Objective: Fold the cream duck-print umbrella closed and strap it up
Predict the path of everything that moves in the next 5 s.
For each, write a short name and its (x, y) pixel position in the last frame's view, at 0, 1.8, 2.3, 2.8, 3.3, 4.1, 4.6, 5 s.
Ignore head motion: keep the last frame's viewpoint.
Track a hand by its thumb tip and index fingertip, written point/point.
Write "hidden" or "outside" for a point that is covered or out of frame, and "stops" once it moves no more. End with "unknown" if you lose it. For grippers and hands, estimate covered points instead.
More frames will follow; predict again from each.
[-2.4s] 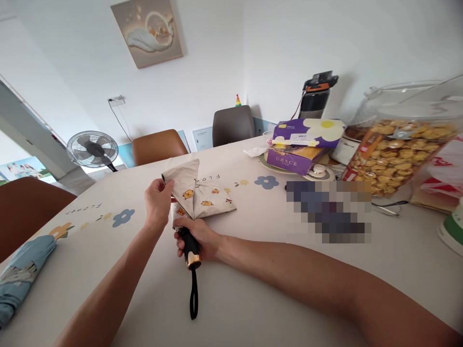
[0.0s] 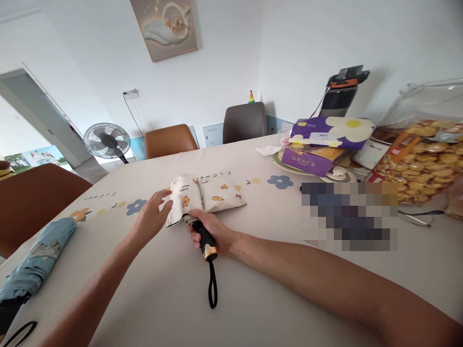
left hand: (171, 201)/(172, 193) (175, 193)/(167, 195) (178, 189)/(176, 186) (192, 189)/(195, 196) (189, 189)/(193, 191) (193, 191)/(190, 179) (216, 196)/(210, 194) (215, 200)/(212, 188)
right hand: (189, 212)/(191, 222) (182, 228)/(189, 237) (188, 215)/(192, 224) (186, 218)/(191, 229) stops

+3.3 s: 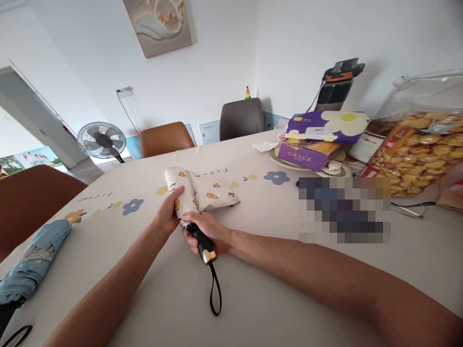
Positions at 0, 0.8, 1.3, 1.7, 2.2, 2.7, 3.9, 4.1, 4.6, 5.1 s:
cream duck-print umbrella: (188, 204) (191, 205) (190, 209) (189, 209) (186, 206) (185, 205) (191, 200) (191, 198) (192, 193) (188, 196)
left hand: (185, 187)/(189, 189) (189, 189)/(186, 177) (213, 193)/(207, 192) (212, 197)/(209, 186) (220, 201)/(215, 189) (217, 191)/(216, 195) (152, 204)/(155, 202) (158, 209)/(160, 204) (165, 219)/(167, 207) (155, 175)/(158, 184)
right hand: (182, 216)/(187, 227) (181, 217)/(185, 222) (181, 217)/(187, 223) (182, 219)/(186, 224) (181, 220)/(187, 224) (182, 221)/(185, 223) (183, 215)/(187, 223) (185, 210)/(190, 219) (189, 197)/(195, 212) (186, 207)/(194, 220)

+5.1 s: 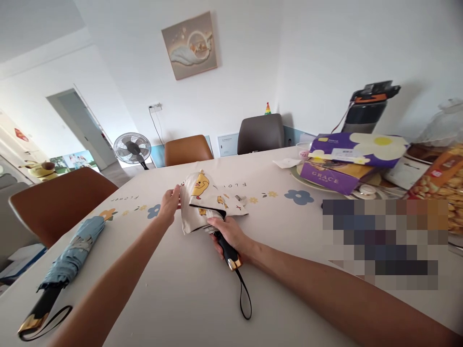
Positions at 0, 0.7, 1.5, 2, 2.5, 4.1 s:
right hand: (207, 219)/(214, 232) (206, 218)/(214, 231) (208, 218)/(213, 233) (200, 226)/(201, 239) (202, 230)/(207, 239) (210, 213)/(214, 231)

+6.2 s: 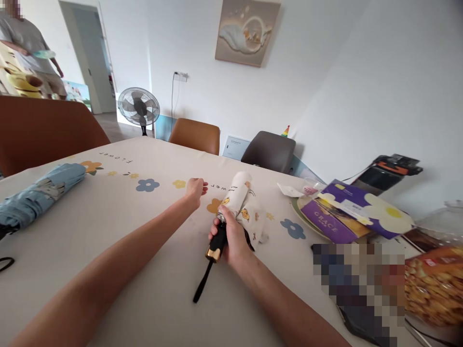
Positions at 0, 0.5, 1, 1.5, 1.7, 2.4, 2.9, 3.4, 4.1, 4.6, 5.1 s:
cream duck-print umbrella: (233, 207) (223, 208) (226, 209) (230, 209) (226, 209) (225, 209) (224, 208) (214, 206) (213, 208) (212, 206) (218, 208)
left hand: (206, 183)/(204, 180) (248, 237)/(261, 233) (263, 227)/(265, 231) (215, 191)/(223, 188) (207, 197)/(217, 197) (220, 195)/(221, 191) (217, 188)/(218, 186) (182, 187)/(184, 193) (167, 176)/(156, 165) (195, 180)/(194, 190) (214, 195)/(212, 196)

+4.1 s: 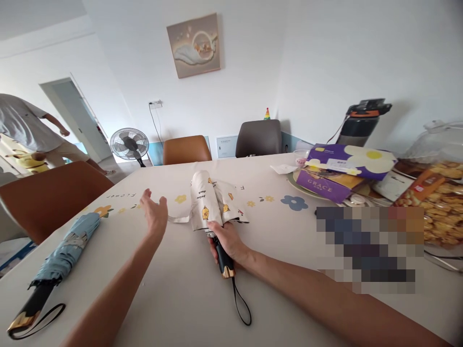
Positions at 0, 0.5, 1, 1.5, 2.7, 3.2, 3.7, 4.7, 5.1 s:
cream duck-print umbrella: (209, 210) (210, 209) (216, 209) (221, 207) (218, 208) (212, 210) (214, 212) (221, 212) (220, 212)
left hand: (165, 197)/(152, 191) (190, 192)/(192, 201) (211, 199)/(209, 200) (205, 189)/(211, 201) (208, 183)/(215, 190) (214, 190)/(218, 190) unknown
right hand: (207, 222)/(212, 235) (209, 222)/(213, 234) (209, 219)/(214, 235) (221, 213)/(222, 230) (215, 218)/(220, 231) (209, 222)/(209, 234) (210, 222)/(210, 223) (216, 215)/(216, 219) (215, 215)/(216, 220)

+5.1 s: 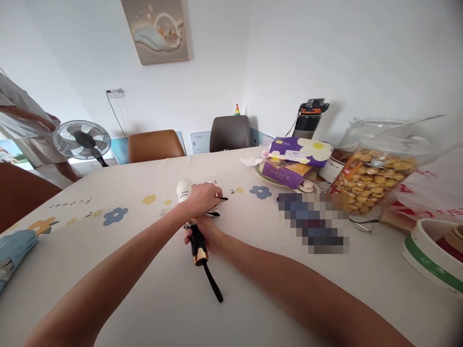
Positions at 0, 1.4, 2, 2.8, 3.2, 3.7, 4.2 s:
cream duck-print umbrella: (190, 208) (182, 210) (178, 208) (180, 211) (188, 206) (176, 217) (189, 202)
left hand: (219, 202)/(221, 201) (161, 226)/(167, 212) (156, 176)/(160, 186) unknown
right hand: (185, 212)/(187, 217) (183, 212)/(188, 226) (179, 224)/(185, 230) (180, 226)/(184, 232) (179, 222)/(183, 226) (174, 235)/(176, 237) (187, 215)/(189, 221)

